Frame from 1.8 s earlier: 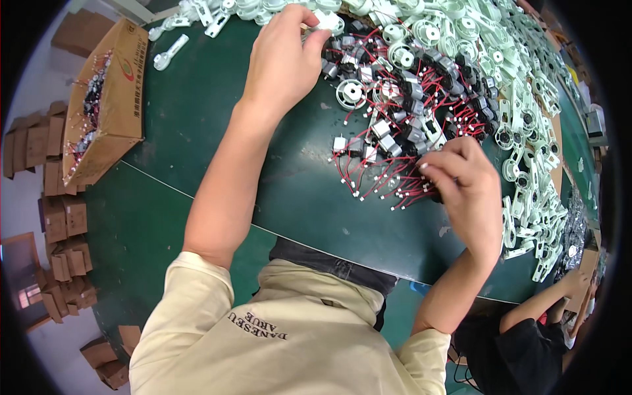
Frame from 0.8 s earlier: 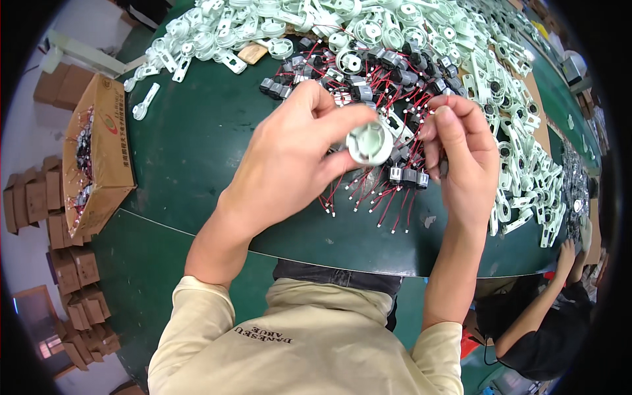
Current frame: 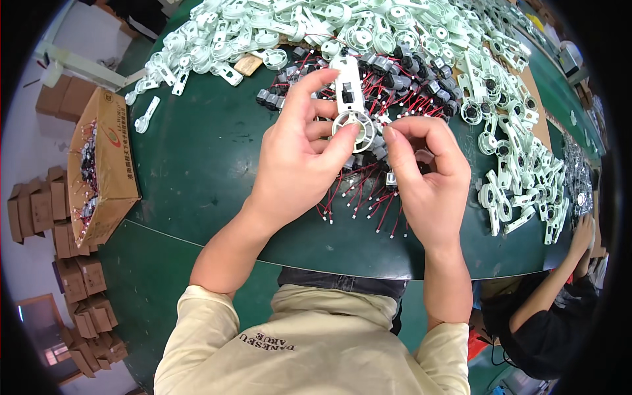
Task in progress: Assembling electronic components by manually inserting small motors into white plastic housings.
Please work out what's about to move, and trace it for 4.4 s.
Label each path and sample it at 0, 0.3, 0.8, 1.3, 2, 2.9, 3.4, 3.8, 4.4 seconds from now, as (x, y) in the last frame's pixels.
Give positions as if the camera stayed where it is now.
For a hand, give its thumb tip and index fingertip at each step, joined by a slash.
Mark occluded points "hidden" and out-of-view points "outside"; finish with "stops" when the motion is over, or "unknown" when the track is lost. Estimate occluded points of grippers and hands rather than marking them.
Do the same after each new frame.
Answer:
white plastic housing: (351, 107) (366, 109) (361, 109) (358, 116) (359, 115) (331, 96) (364, 104) (377, 117) (373, 105)
small motor with red wires: (425, 159) (412, 161) (407, 161) (408, 159) (413, 158) (378, 133) (378, 137) (387, 137) (382, 134)
left hand: (358, 130)/(336, 85) (363, 140)/(366, 109) (367, 140)/(368, 114) (369, 146)/(369, 118) (371, 143)/(372, 112) (324, 104)/(332, 85) (356, 134)/(355, 102) (371, 148)/(374, 116) (366, 139)/(371, 115)
right hand: (390, 136)/(393, 132) (383, 140)/(390, 140) (382, 144)/(389, 144) (384, 141)/(389, 140) (385, 136)/(391, 134) (376, 146)/(387, 124) (377, 153)/(384, 132) (383, 150)/(392, 128) (379, 145)/(389, 129)

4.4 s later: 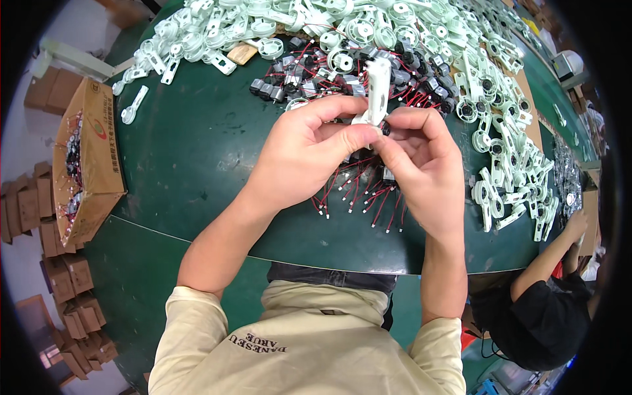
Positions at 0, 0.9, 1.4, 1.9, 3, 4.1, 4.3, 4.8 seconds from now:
white plastic housing: (375, 99) (364, 102) (412, 91) (372, 102) (390, 102) hidden hidden hidden
small motor with red wires: (383, 128) (366, 133) (406, 118) (371, 133) (392, 130) hidden hidden hidden
left hand: (368, 133)/(372, 109) (373, 133)/(370, 114) (278, 55)/(365, 79) (374, 138)/(374, 110) (378, 148)/(382, 113) (257, 74)/(259, 60) (256, 59)/(247, 45) (261, 56)/(263, 44)
right hand: (381, 139)/(390, 124) (384, 139)/(385, 121) (428, 120)/(421, 109) (395, 137)/(393, 119) (398, 124)/(392, 110) (422, 129)/(426, 119) (426, 118)/(425, 98) (406, 190)/(415, 168)

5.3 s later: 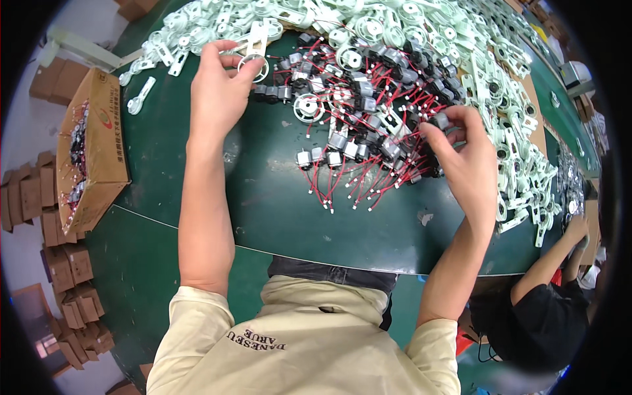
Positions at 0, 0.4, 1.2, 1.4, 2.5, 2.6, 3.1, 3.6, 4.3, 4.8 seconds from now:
white plastic housing: (255, 53) (266, 51) (390, 89) (392, 91) (354, 67) (355, 68) (361, 75) (398, 101) (384, 88) (369, 90)
small motor with red wires: (439, 121) (458, 154) (432, 147) (431, 147) (390, 123) (385, 131) (385, 145) (394, 131) (389, 124) (372, 122)
left hand: (259, 60)/(234, 49) (260, 50)/(273, 45) (371, 108)/(378, 86) (373, 113)/(379, 91) (328, 81)/(337, 58) (326, 80)/(338, 57) (323, 82)/(343, 60) (378, 139)/(380, 107) (377, 128)/(374, 101) (369, 124)/(378, 97)
right hand: (430, 131)/(447, 119) (441, 143)/(438, 130) (404, 123)/(410, 117) (401, 124)/(410, 122) (384, 140)/(392, 113) (385, 144)/(387, 117) (390, 150)/(380, 130) (392, 153)/(403, 129) (390, 138)/(400, 126) (387, 139)/(393, 122)

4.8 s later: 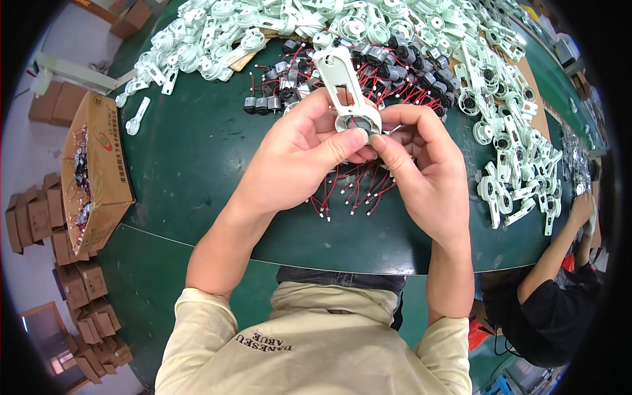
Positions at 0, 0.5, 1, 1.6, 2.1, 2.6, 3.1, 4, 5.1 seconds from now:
white plastic housing: (349, 96) (370, 94) (370, 98) (363, 105) (359, 104) hidden hidden hidden hidden
small motor with red wires: (359, 126) (381, 124) (383, 128) (384, 131) (371, 136) hidden hidden hidden hidden
white plastic housing: hidden hidden hidden hidden hidden (223, 66) (231, 68) (360, 89) (361, 103)
small motor with red wires: hidden hidden hidden hidden hidden hidden (437, 160) (424, 155) (431, 154)
left hand: (355, 129)/(363, 100) (372, 136)/(376, 101) (376, 140)/(379, 109) (368, 136)/(369, 107) (376, 147)/(358, 120) (219, 80)/(208, 62) (218, 64)/(220, 75) (341, 110)/(364, 85) (372, 130)/(364, 91)
right hand: (377, 141)/(381, 123) (389, 120)/(391, 107) (392, 125)/(394, 114) (391, 131)/(395, 113) (374, 138)/(378, 118) (497, 103)/(506, 93) (418, 161)/(416, 149) (389, 132)/(401, 131) (393, 124)/(398, 117)

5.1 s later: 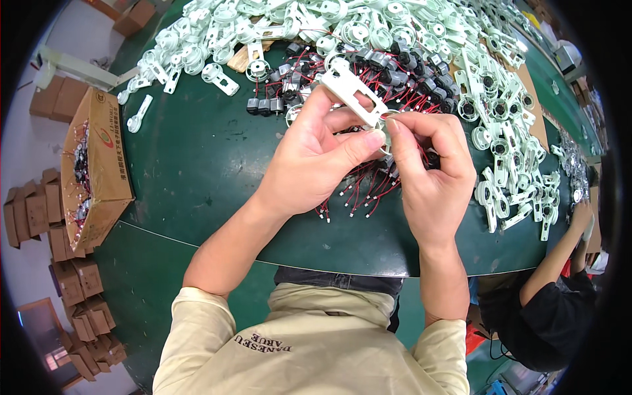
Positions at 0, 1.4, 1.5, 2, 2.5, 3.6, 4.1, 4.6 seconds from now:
white plastic housing: (363, 107) (341, 103) (339, 101) (362, 97) (371, 97) (352, 96) (376, 103) (376, 95)
small motor with red wires: (431, 158) (372, 150) (373, 147) (389, 132) (383, 130) (364, 127) (383, 132) (378, 125)
left hand: (373, 134)/(366, 96) (343, 123)/(339, 99) (340, 118)/(335, 95) (359, 127)/(362, 105) (373, 140)/(375, 116) (365, 137)/(370, 106) (374, 143)/(377, 118) (367, 135)/(367, 103)
right hand: (394, 128)/(399, 121) (382, 158)/(390, 135) (377, 158)/(385, 135) (387, 147)/(397, 124) (383, 147)/(393, 123) (386, 137)/(384, 118) (386, 128)/(394, 110) (388, 135)/(389, 106)

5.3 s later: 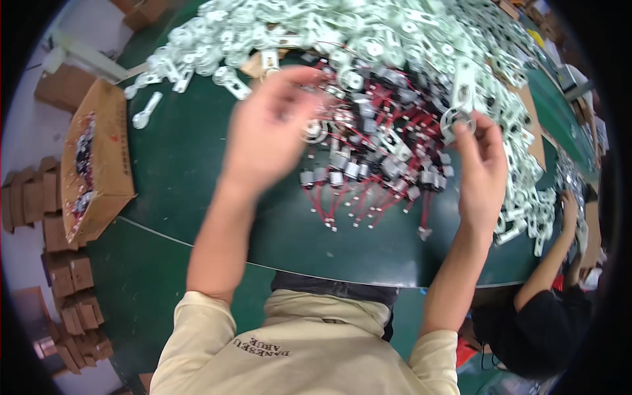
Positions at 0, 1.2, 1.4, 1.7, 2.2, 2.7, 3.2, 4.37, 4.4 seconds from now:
white plastic housing: (231, 83) (233, 64) (265, 74) (327, 94) (362, 107) (365, 110) (371, 112) (345, 102) (343, 102)
small motor with red wires: hidden hidden hidden hidden (407, 181) (422, 174) (425, 176) (396, 156) (393, 156)
left hand: (319, 102)/(315, 80) (215, 79)/(229, 64) (265, 85)/(278, 68) (309, 108)/(331, 91) (355, 123)/(361, 102) (366, 134)/(369, 107) (371, 139)/(373, 109) (352, 118)/(344, 98) (351, 118)/(343, 97)
right hand: (460, 125)/(465, 114) (436, 143)/(442, 131) (436, 133)/(433, 145) (438, 129)/(423, 124) (407, 147)/(407, 143) (394, 153)/(400, 150) (396, 154)/(403, 153) (393, 164)/(404, 137) (393, 165)/(404, 137)

